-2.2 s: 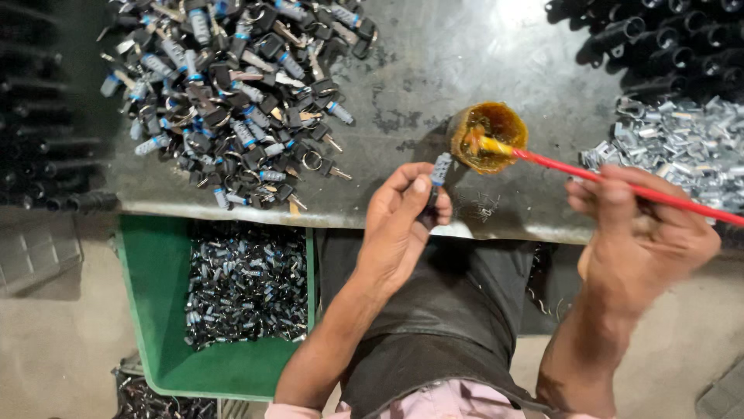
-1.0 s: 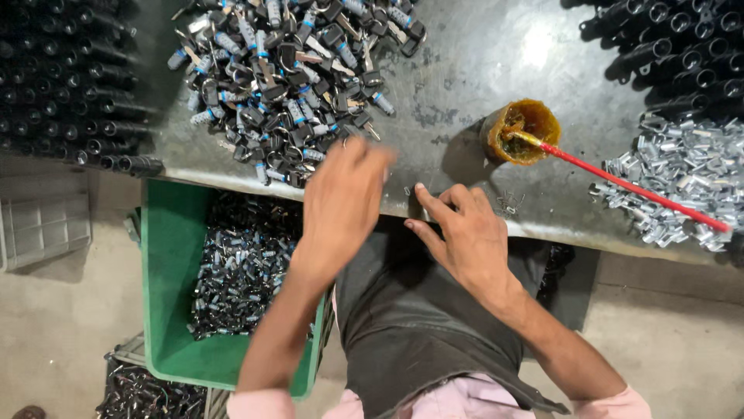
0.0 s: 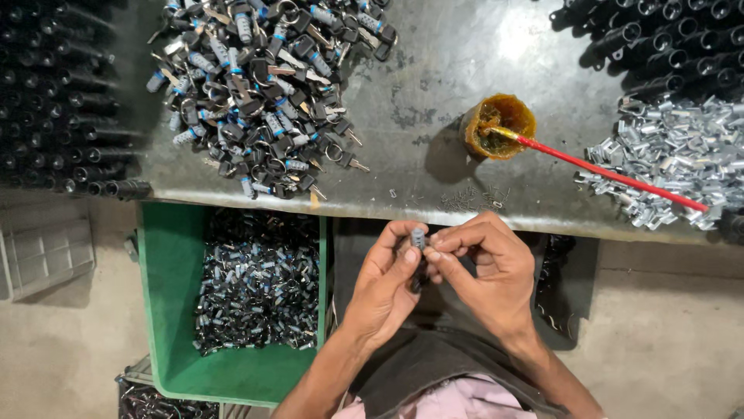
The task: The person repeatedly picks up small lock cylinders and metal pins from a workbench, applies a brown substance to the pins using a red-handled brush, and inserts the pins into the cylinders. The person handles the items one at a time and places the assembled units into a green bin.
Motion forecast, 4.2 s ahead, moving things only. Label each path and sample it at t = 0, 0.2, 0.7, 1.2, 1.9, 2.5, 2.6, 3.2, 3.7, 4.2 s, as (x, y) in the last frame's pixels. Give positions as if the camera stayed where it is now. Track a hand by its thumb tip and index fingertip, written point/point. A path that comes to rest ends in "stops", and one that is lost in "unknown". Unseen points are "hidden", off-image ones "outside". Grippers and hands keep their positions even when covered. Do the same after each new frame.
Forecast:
red-handled brush: (595, 169) (595, 169) (595, 169) (595, 169) (645, 167) (604, 152) stops
lock cylinder with keys: (417, 244) (406, 251) (411, 257) (421, 255) (470, 175) hidden hidden hidden hidden hidden
left hand: (416, 249)/(423, 230) (392, 244)/(415, 239) (389, 252)/(410, 247) (412, 262)/(424, 248) (449, 180)/(462, 175) (289, 213)/(269, 194) (308, 182)/(274, 165) (379, 130)/(290, 106) (435, 123)/(429, 116) (407, 223)/(418, 209)
right hand: (435, 253)/(443, 244) (426, 262)/(436, 255) (424, 266)/(432, 259) (463, 245)/(483, 204) (605, 171)/(602, 165) (430, 228)/(426, 198) (427, 230)/(422, 202) (426, 237)/(430, 227) (447, 246)/(455, 248) (451, 238)/(461, 230)

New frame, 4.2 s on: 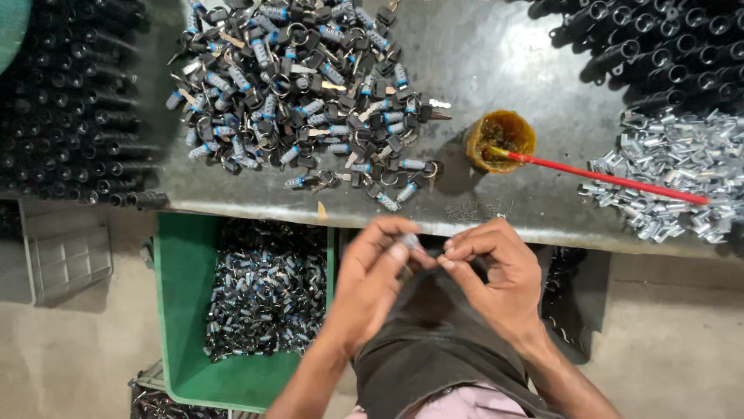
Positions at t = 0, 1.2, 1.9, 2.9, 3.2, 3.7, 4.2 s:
lock cylinder with keys: (409, 243) (421, 248) (446, 210) hidden hidden hidden hidden
lock cylinder with keys: (413, 187) (413, 187) (413, 187) (413, 187) (404, 195) (429, 242) (436, 247)
left hand: (403, 245)/(413, 231) (413, 258)/(427, 243) (439, 223)/(439, 212) (376, 243)/(359, 231) (403, 206)/(392, 193) (428, 250)/(434, 238) (430, 251)/(441, 241)
right hand: (447, 258)/(457, 251) (435, 260)/(442, 251) (585, 181)/(601, 167) (429, 252)/(425, 219) (431, 251)/(429, 232) (446, 255)/(453, 249) (445, 259)/(457, 245)

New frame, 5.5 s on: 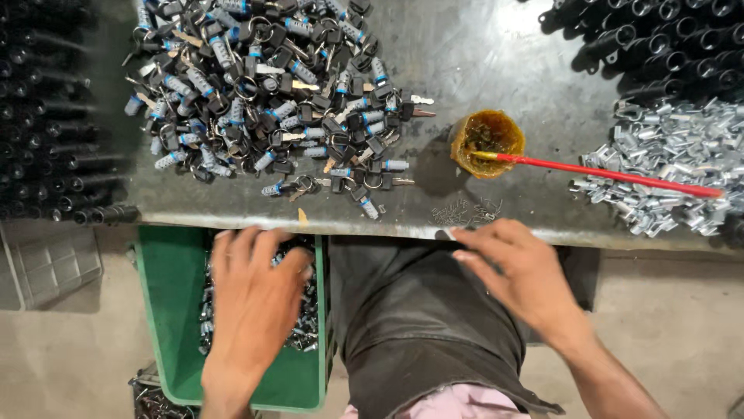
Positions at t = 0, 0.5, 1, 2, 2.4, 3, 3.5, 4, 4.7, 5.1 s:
red-handled brush: (596, 172) (596, 172) (596, 172) (621, 202) (595, 168) stops
lock cylinder with keys: (365, 204) (372, 248) (419, 252) (448, 192) (305, 280) hidden hidden hidden hidden hidden
lock cylinder with keys: (391, 165) (391, 165) (391, 165) (391, 165) (391, 165) (378, 169) (406, 253) (410, 215) (431, 248) (439, 248)
left hand: (299, 273)/(301, 263) (368, 234)/(384, 233) (415, 265)/(427, 243) (431, 196)/(444, 187) (338, 305)/(334, 292) (370, 179)/(377, 167) (433, 261)/(430, 263) (413, 224)/(410, 210) (426, 260)/(435, 246) (425, 257)/(436, 239)
right hand: (460, 256)/(454, 228) (436, 254)/(435, 244) (432, 262)/(439, 253) (608, 188)/(598, 190) (496, 231)/(495, 208) (446, 245)/(444, 237) (444, 268)/(451, 260) (452, 243)/(463, 242) (443, 260)/(450, 252) (536, 221)/(549, 182)

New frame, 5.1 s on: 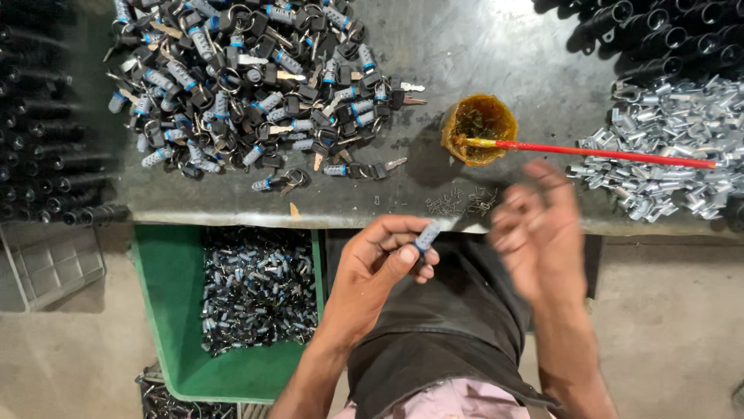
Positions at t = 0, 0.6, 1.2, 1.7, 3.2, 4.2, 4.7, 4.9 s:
red-handled brush: (588, 152) (603, 184) (584, 127) (584, 127) (584, 127) (597, 170) (572, 160) (572, 160)
lock cylinder with keys: (424, 241) (432, 179) hidden hidden hidden hidden hidden hidden
lock cylinder with keys: (341, 170) (341, 170) (341, 170) (338, 227) (416, 241) (422, 177) (378, 313) hidden
left hand: (411, 251)/(422, 232) (414, 178)/(432, 175) (316, 228)/(309, 211) (335, 213)/(349, 211) (405, 243)/(420, 233) (408, 182)/(417, 172) (377, 313)/(377, 294) (264, 230)/(257, 216)
right hand: (521, 210)/(535, 169) (589, 173)/(585, 171) (410, 237)/(404, 205) (427, 242)/(425, 235) (432, 252)/(437, 245) (579, 163)/(579, 155) (511, 196)/(511, 175) (445, 240)/(439, 215)

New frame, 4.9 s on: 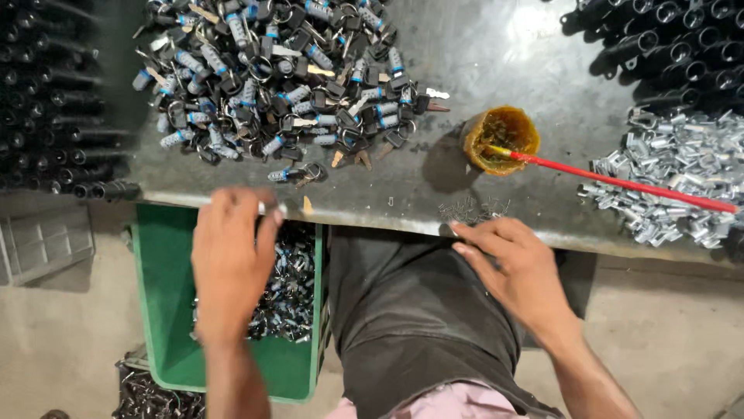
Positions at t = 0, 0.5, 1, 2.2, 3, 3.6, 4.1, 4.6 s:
red-handled brush: (610, 180) (610, 180) (610, 180) (606, 173) (589, 186) stops
lock cylinder with keys: (284, 175) (328, 195) (369, 221) (446, 204) (313, 269) hidden hidden hidden
left hand: (277, 219)/(271, 204) (337, 198)/(323, 184) (371, 232)/(378, 213) (427, 208)/(435, 197) (342, 285)/(339, 275) (377, 149)/(380, 138) (406, 237)/(427, 238) (399, 231)/(425, 231)
right hand: (458, 246)/(455, 221) (437, 244)/(414, 218) (436, 241)/(429, 221) (580, 165)/(594, 154) (453, 250)/(455, 225) (440, 250)/(450, 246) (448, 249)/(457, 242) (441, 254)/(452, 245)

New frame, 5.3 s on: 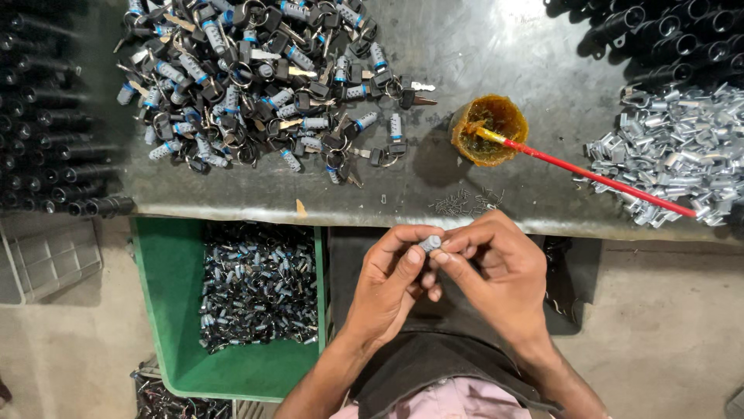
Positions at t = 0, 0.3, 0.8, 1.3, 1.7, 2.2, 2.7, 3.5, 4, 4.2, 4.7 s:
red-handled brush: (584, 173) (584, 173) (596, 193) (587, 172) (587, 172) (587, 172) (587, 172) (587, 172) (613, 174) (618, 189) (594, 166)
lock cylinder with keys: (429, 246) (430, 231) (441, 175) hidden hidden hidden hidden hidden hidden hidden hidden
lock cylinder with keys: (395, 133) (395, 133) (395, 133) (395, 133) (378, 199) (399, 238) (385, 204) (425, 239) (442, 188) (450, 168) hidden
left hand: (419, 249)/(435, 234) (415, 239)/(426, 219) (424, 175)/(442, 167) (384, 171)/(353, 169) (373, 201)/(387, 190) (425, 244)/(424, 246) (389, 209)/(397, 193) (411, 241)/(437, 223) (434, 196)/(438, 183) (431, 176)/(441, 168) (344, 295)/(339, 281)
right hand: (441, 256)/(453, 242) (547, 208)/(569, 169) (602, 193)/(596, 192) (433, 241)/(431, 210) (440, 244)/(437, 234) (438, 252)/(442, 243) (448, 233)/(458, 227) (433, 251)/(440, 243) (592, 167)/(596, 165) (624, 183)/(611, 182) (453, 241)/(451, 210)

